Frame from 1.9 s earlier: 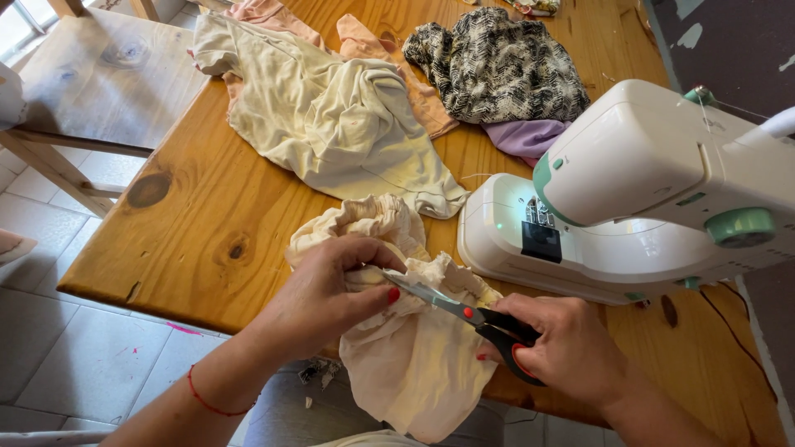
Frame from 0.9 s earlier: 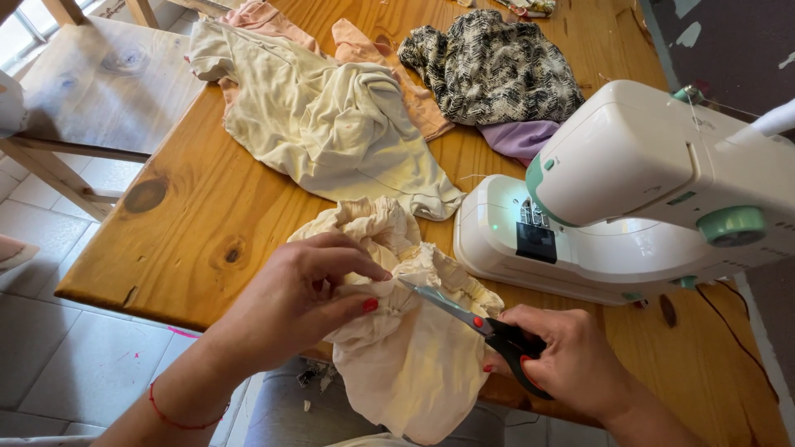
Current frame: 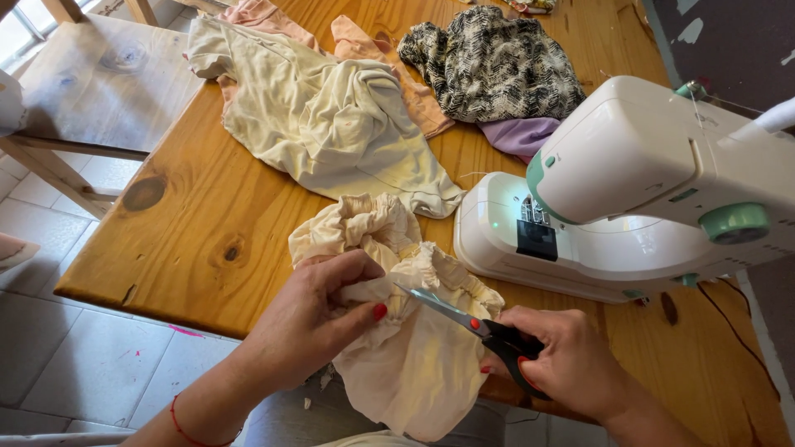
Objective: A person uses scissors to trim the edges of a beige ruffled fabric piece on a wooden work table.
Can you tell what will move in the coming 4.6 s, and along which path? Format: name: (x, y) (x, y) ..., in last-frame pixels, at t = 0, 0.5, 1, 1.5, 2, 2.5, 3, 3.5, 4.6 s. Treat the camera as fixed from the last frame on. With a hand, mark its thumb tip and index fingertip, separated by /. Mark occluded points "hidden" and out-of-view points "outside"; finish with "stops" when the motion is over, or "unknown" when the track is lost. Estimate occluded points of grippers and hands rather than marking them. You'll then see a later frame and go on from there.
black and red scissors: (475, 324) (472, 326) (463, 317) (467, 320) (461, 317) (501, 326) (452, 296) (449, 253) (427, 253)
beige ruffled fabric piece: (397, 304) (399, 306) (397, 306) (398, 306) (397, 306) (398, 303) (388, 296) (389, 294) (382, 270)
left hand: (377, 309)/(372, 302) (387, 297)/(361, 306) (393, 295)/(390, 303) (389, 300)/(389, 285) (387, 300)/(393, 290) (386, 297)/(382, 281) (376, 309)/(366, 323) (366, 300)/(376, 283) (332, 245)/(339, 250)
right hand: (479, 368)/(491, 340) (476, 369)/(488, 337) (471, 361)/(478, 321) (494, 352)/(486, 322) (505, 344)/(485, 316) (513, 392)/(513, 353) (433, 355)/(426, 307) (413, 284)/(433, 230) (395, 300)/(414, 249)

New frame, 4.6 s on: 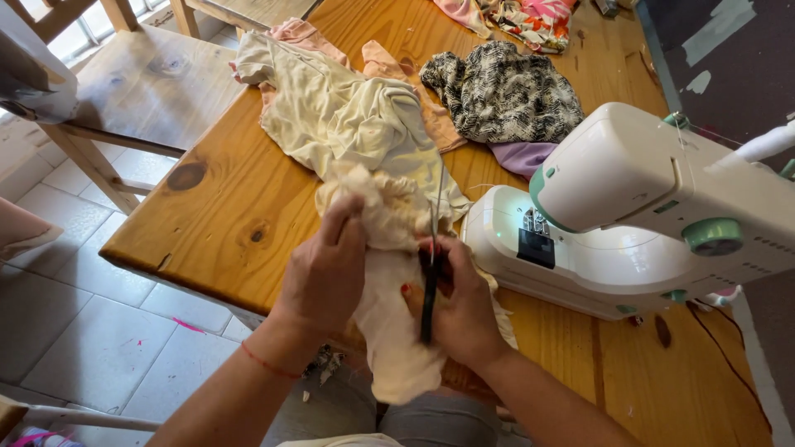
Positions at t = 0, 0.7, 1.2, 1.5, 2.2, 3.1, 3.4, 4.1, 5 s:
black and red scissors: (434, 248) (432, 237) (424, 297) (428, 321) (449, 422) (441, 413) (440, 405) (445, 396) (430, 387)
beige ruffled fabric piece: (391, 261) (380, 271) (382, 281) (383, 280) (393, 298) (388, 294) stops
left hand: (349, 235)/(355, 239) (358, 254)/(370, 255) (353, 298)/(352, 313) (354, 287)/(330, 283) (335, 333)/(335, 339) (354, 314)/(343, 330) (352, 322)/(345, 331) (349, 310)/(345, 329) (347, 322)/(348, 329)
right hand: (401, 289)/(422, 244) (400, 290)/(406, 258) (391, 346)/(394, 305) (393, 369)/(399, 321) outside outside outside outside outside/(436, 441)

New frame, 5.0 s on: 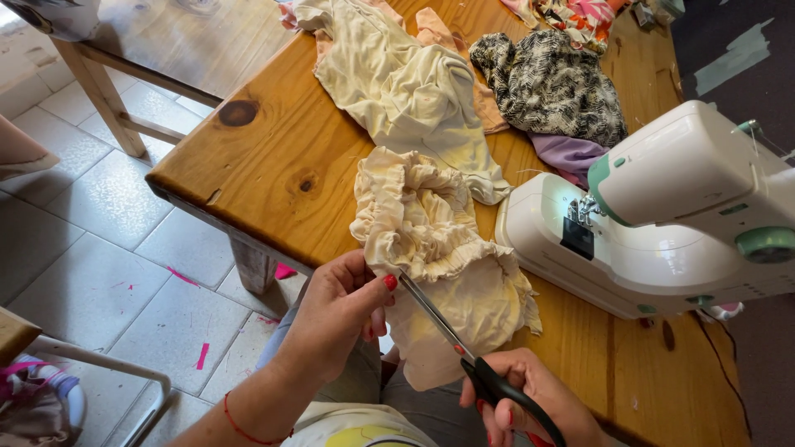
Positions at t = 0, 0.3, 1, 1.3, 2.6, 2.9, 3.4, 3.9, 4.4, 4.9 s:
black and red scissors: (463, 354) (458, 354) (457, 361) (460, 366) (449, 360) (449, 359) (448, 371) (471, 272) (497, 291) (487, 327)
left hand: (395, 280)/(395, 287) (391, 284)/(391, 290) (386, 286)/(394, 279) (381, 287)/(389, 281) (389, 298)/(397, 290) (392, 300)/(394, 296) (374, 237)/(362, 255) (383, 181)/(380, 206) (357, 244)/(335, 225) (380, 244)/(380, 221)
right hand: (486, 415)/(463, 406) (465, 410)/(470, 404) (479, 412)/(461, 410) (470, 431)/(469, 417) (459, 409)/(459, 411) (456, 413)/(460, 407) (470, 430)/(457, 414) (433, 320)/(451, 282) (455, 329)/(474, 287) (494, 392)/(478, 368)

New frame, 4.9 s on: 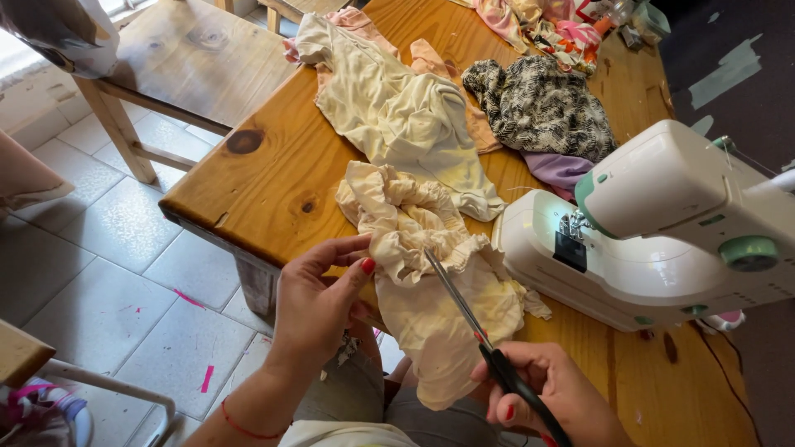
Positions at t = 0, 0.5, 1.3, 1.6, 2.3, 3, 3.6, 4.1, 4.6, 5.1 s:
black and red scissors: (482, 340) (471, 320) (463, 338) (488, 362) (468, 345) (462, 353) (455, 365) (508, 309) (460, 235) (432, 225)
beige ruffled fabric piece: (429, 267) (427, 269) (435, 272) (435, 272) (431, 270) (431, 269) (431, 268) (431, 269) (412, 238) (416, 245)
left hand: (376, 262)/(376, 240) (377, 248)/(375, 257) (399, 274)/(384, 288) (397, 279)/(387, 280) (395, 287)/(388, 276) (402, 294)/(391, 270) (409, 303)/(395, 275) (365, 179)/(366, 130) (335, 253)/(340, 254) (357, 254)/(372, 248)
right hand: (490, 404)/(476, 382) (470, 385)/(466, 358) (464, 398)/(464, 378) (505, 430)/(499, 409) (490, 401)/(486, 392) (473, 413)/(470, 405) (459, 418)/(460, 421) (474, 364)/(481, 321) (431, 277)/(464, 235) (425, 259)/(437, 222)

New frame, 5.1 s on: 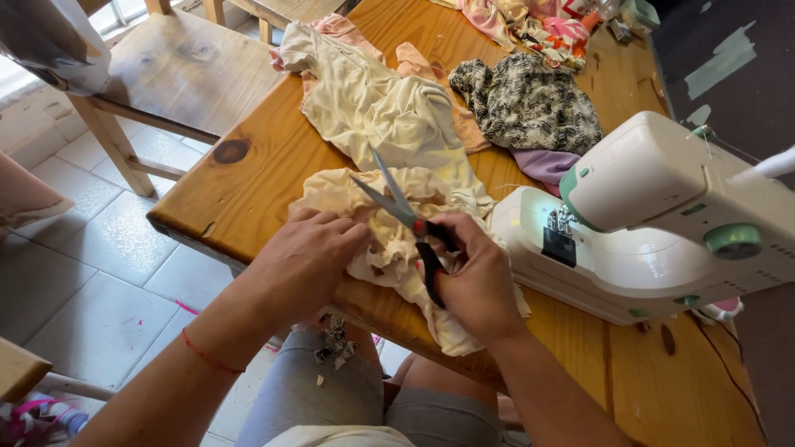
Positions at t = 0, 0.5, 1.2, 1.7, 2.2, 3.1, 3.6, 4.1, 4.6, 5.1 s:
black and red scissors: (419, 226) (434, 224) (466, 326) (460, 323) (445, 334) (436, 342) (438, 346) (433, 346) (445, 365) (451, 345)
beige ruffled fabric piece: (404, 246) (387, 245) (401, 245) stops
left hand: (344, 257)/(359, 251) (322, 264)/(335, 237) (360, 252)/(358, 276) (362, 276)/(350, 272) (359, 283)/(353, 293) (362, 295)/(354, 297) (365, 299)/(352, 301) (369, 304)/(354, 307) (345, 270)/(353, 287) (347, 268)/(342, 283)
right hand: (413, 260)/(424, 223) (423, 270)/(436, 224) (491, 383)/(477, 370) (491, 370)/(482, 366) (469, 389)/(466, 380) (457, 384)/(451, 393) (450, 393)/(453, 396) (447, 393)/(444, 399) (469, 406)/(462, 417) (482, 389)/(469, 399)

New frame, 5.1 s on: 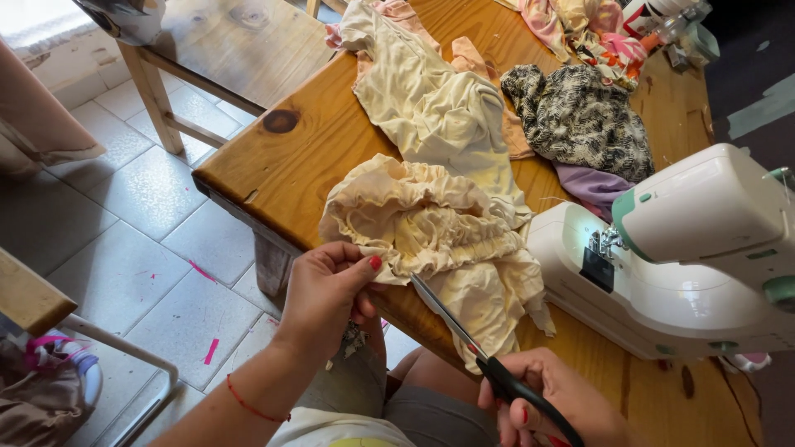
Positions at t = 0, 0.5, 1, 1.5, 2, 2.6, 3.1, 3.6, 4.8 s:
black and red scissors: (476, 351) (463, 360) (464, 363) (459, 358) (459, 357) (455, 350) (457, 351) (454, 349) (450, 344)
left hand: (382, 257)/(375, 272) (377, 281)/(377, 291) (374, 283)/(376, 284) (378, 290)/(379, 296) (381, 289)/(384, 289) (380, 288)/(372, 303) (382, 289)/(372, 306) (382, 292)/(378, 304) (388, 297)/(381, 289)
right hand: (507, 403)/(484, 409) (495, 400)/(474, 418) (488, 406)/(474, 420) (487, 421)/(469, 415) (489, 421)/(470, 412) (466, 419)/(478, 407) (464, 418)/(489, 406) (460, 416)/(487, 405) (454, 414)/(491, 401)

